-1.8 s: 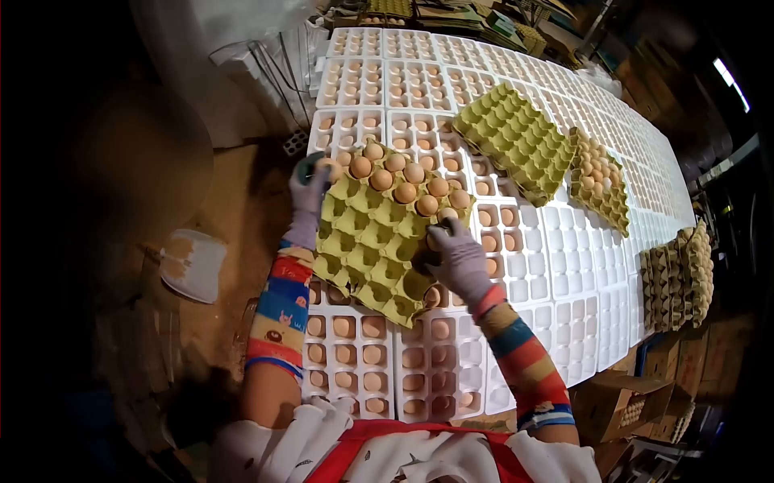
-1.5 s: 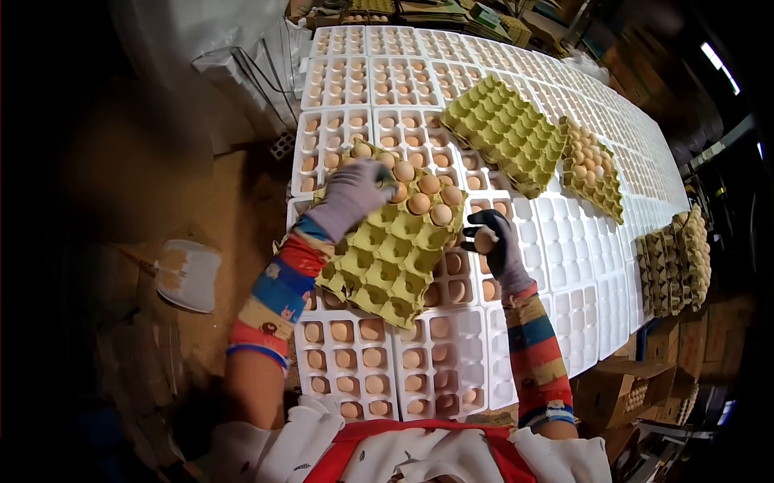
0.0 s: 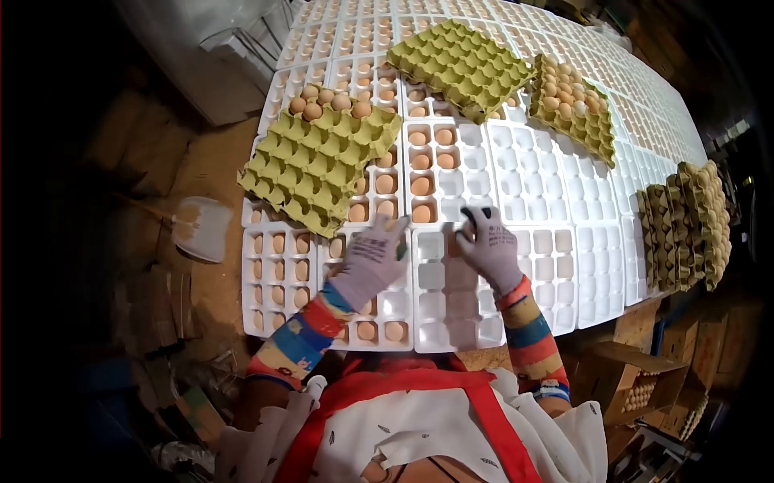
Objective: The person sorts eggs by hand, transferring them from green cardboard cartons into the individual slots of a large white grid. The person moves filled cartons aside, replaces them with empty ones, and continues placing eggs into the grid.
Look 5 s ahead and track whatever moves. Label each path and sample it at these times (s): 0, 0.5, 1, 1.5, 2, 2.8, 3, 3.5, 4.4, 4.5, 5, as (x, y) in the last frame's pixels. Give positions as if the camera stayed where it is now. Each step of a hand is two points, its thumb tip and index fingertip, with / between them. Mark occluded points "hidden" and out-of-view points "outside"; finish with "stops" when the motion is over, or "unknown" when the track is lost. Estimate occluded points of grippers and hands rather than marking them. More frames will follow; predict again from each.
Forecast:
green cardboard egg tray: (319, 162) (319, 162) (319, 162) (319, 162) (319, 162) (319, 162) (319, 162) (319, 162) (328, 130) (323, 135) hidden
empty green cardboard egg tray: (460, 66) (460, 66) (460, 66) (460, 66) (460, 66) (460, 66) (460, 66) (460, 66) (320, 108) (319, 125) (306, 131)
handful of brown eggs: (389, 242) (395, 265) hidden hidden hidden hidden hidden hidden hidden hidden hidden
handful of brown eggs: hidden hidden (281, 101) (256, 99) (259, 95) (473, 165) (485, 164) (473, 127) hidden hidden hidden
handful of brown eggs: hidden hidden (356, 106) (335, 94) (324, 75) (513, 182) (512, 177) hidden hidden hidden hidden
left hand: (407, 250)/(402, 221) (404, 273)/(392, 253) (295, 151)/(288, 132) (259, 90)/(267, 87) (259, 82)/(269, 73) (474, 183)/(468, 158) (491, 169)/(483, 149) (479, 134)/(460, 115) (272, 197)/(239, 181) (289, 214)/(251, 199) (280, 263)/(248, 266)
right hand: (459, 234)/(466, 212) (446, 166)/(437, 150) (352, 117)/(362, 101) (329, 99)/(339, 89) (322, 70)/(336, 72) (507, 189)/(521, 176) (511, 169)/(517, 150) (513, 113)/(515, 98) (390, 65)/(383, 62) (372, 72)/(367, 69) (331, 140)/(336, 127)

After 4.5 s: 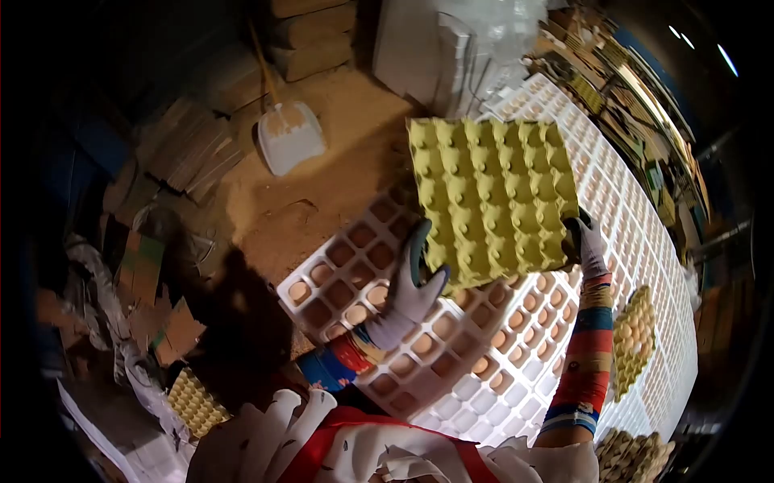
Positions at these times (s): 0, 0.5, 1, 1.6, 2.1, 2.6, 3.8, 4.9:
empty green cardboard egg tray: (493, 199) (484, 195) (206, 367) hidden hidden hidden hidden hidden
left hand: (443, 268)/(427, 223) (388, 288)/(354, 258) (210, 432)/(197, 417) (210, 407)/(205, 406) (369, 361)/(358, 335) (556, 470)/(574, 456) (643, 343)/(645, 330) unknown
right hand: (571, 215)/(567, 205) (505, 232)/(509, 220) (301, 385)/(293, 351) (305, 453)/(310, 436) (537, 473)/(542, 461) outside (637, 386)/(638, 380) unknown

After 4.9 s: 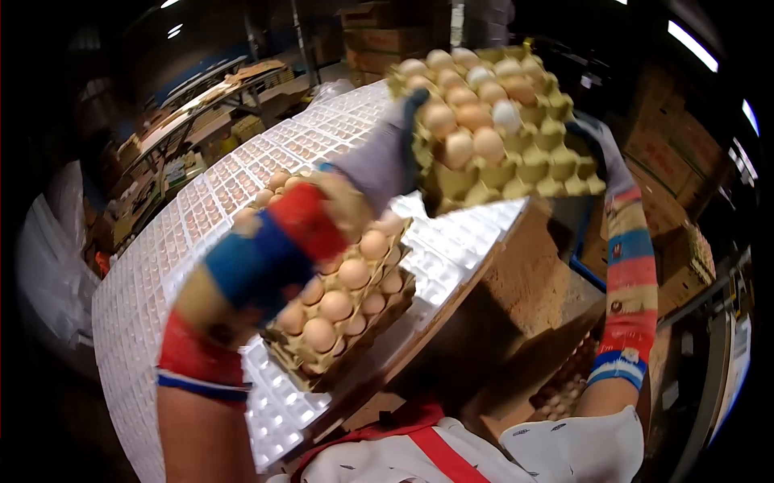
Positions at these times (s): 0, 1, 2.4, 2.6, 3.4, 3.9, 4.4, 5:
green tray partly filled with mixed eggs: (496, 127) (443, 243) stops
cardboard tray of brown eggs: (333, 278) (288, 256) (278, 257) (270, 261) (217, 407) stops
handful of brown eggs: hidden hidden hidden hidden hidden (218, 476) (224, 474) (205, 457)
handful of brown eggs: hidden hidden hidden hidden hidden hidden (231, 447) (214, 448)
left hand: (422, 97)/(455, 111) (278, 299)/(223, 277) (216, 286)/(223, 269) (211, 284)/(219, 270) (179, 425)/(179, 412) outside/(210, 467) (229, 481)/(217, 468) (221, 473)/(202, 453)
right hand: (571, 121)/(560, 116) (425, 176)/(407, 176) (314, 185)/(303, 214) (305, 204)/(294, 209) (248, 377)/(243, 366) (256, 473)/(233, 462) (236, 449)/(223, 440) (226, 457)/(208, 441)

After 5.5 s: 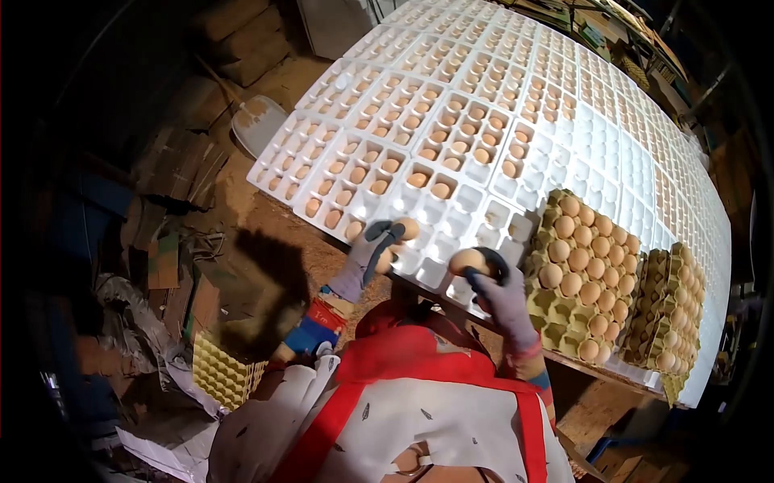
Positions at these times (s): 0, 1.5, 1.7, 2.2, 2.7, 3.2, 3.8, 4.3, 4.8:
handful of brown eggs: hidden (566, 231) (553, 213) (556, 206) (562, 183) (367, 273) (407, 246) (368, 201) hidden
handful of brown eggs: hidden (586, 317) (580, 278) (587, 254) (600, 266) (504, 270) (442, 243) hidden hidden
left hand: (401, 233)/(401, 226) (556, 267)/(570, 242) (553, 201)/(552, 200) (571, 205)/(571, 184) (555, 148)/(581, 173) (368, 268)/(373, 260) (412, 260)/(408, 238) (376, 208)/(368, 189) (579, 259)/(590, 224)
right hand: (479, 268)/(480, 252) (585, 300)/(590, 289) (566, 298)/(573, 279) (585, 268)/(595, 253) (624, 264)/(604, 242) (514, 261)/(498, 254) (437, 257)/(436, 232) (499, 209)/(509, 191) (638, 309)/(630, 299)

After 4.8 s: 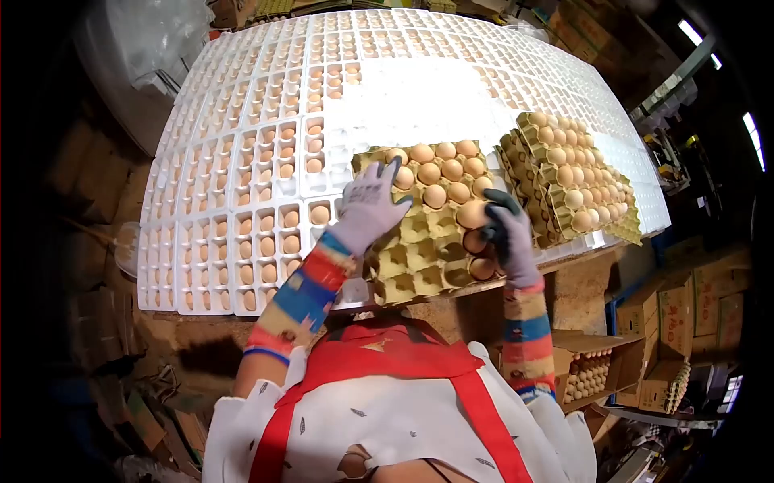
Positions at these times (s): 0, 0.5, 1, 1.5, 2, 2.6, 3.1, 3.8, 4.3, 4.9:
handful of brown eggs: (400, 179) (414, 195) (422, 169) (379, 177) (264, 180) hidden hidden hidden hidden hidden
handful of brown eggs: (474, 215) (483, 234) (479, 204) (479, 180) (306, 176) hidden hidden hidden hidden hidden
handful of brown eggs: hidden hidden hidden hidden hidden hidden hidden (372, 125) (408, 146) (397, 143)
handful of brown eggs: hidden hidden hidden hidden hidden hidden hidden (461, 187) (495, 181) (489, 155)
left hand: (402, 202)/(393, 164) (429, 178)/(417, 178) (432, 190)/(426, 160) (356, 152)/(394, 147) (273, 190)/(256, 177) (341, 213)/(339, 198) (347, 195)/(349, 173) (368, 114)/(374, 108) (419, 131)/(423, 119) (379, 118)/(415, 120)
right hand: (494, 203)/(483, 200) (491, 238)/(485, 219) (483, 219)/(483, 196) (500, 158)/(468, 156) (307, 190)/(315, 170) (349, 111)/(350, 111) (369, 104)/(368, 97) (449, 187)/(467, 181) (498, 177)/(499, 171) (486, 146)/(485, 152)

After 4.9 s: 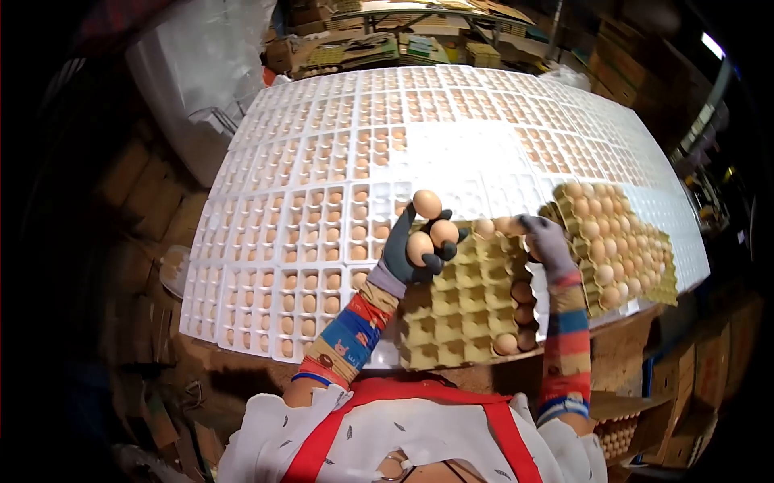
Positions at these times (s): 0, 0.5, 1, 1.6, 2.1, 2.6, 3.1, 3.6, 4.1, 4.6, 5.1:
handful of brown eggs: (429, 229) (352, 202) (380, 184) hidden hidden hidden hidden hidden hidden hidden hidden
handful of brown eggs: (522, 232) (430, 199) hidden hidden hidden hidden hidden hidden hidden hidden hidden
handful of brown eggs: hidden hidden hidden hidden (509, 339) (532, 316) (472, 223) (425, 188) (399, 166) (405, 135) hidden
handful of brown eggs: hidden hidden hidden hidden (556, 289) (563, 341) (504, 224) (509, 190) (428, 166) (435, 153) hidden
left hand: (414, 202)/(445, 209) (349, 193)/(357, 196) (386, 181)/(384, 176) (413, 174)/(413, 158) (499, 360)/(510, 335) (528, 316)/(535, 301) (480, 227)/(480, 209) (411, 169)/(438, 173) (399, 171)/(392, 160) (404, 121)/(409, 124) (403, 186)/(403, 168)
right hand: (519, 223)/(519, 227) (422, 202)/(436, 197) (409, 177)/(411, 166) (544, 228)/(543, 225) (566, 285)/(558, 283) (575, 333)/(568, 312) (511, 226)/(506, 216) (525, 170)/(498, 173) (426, 166)/(430, 154) (436, 150)/(433, 138) (535, 293)/(551, 279)

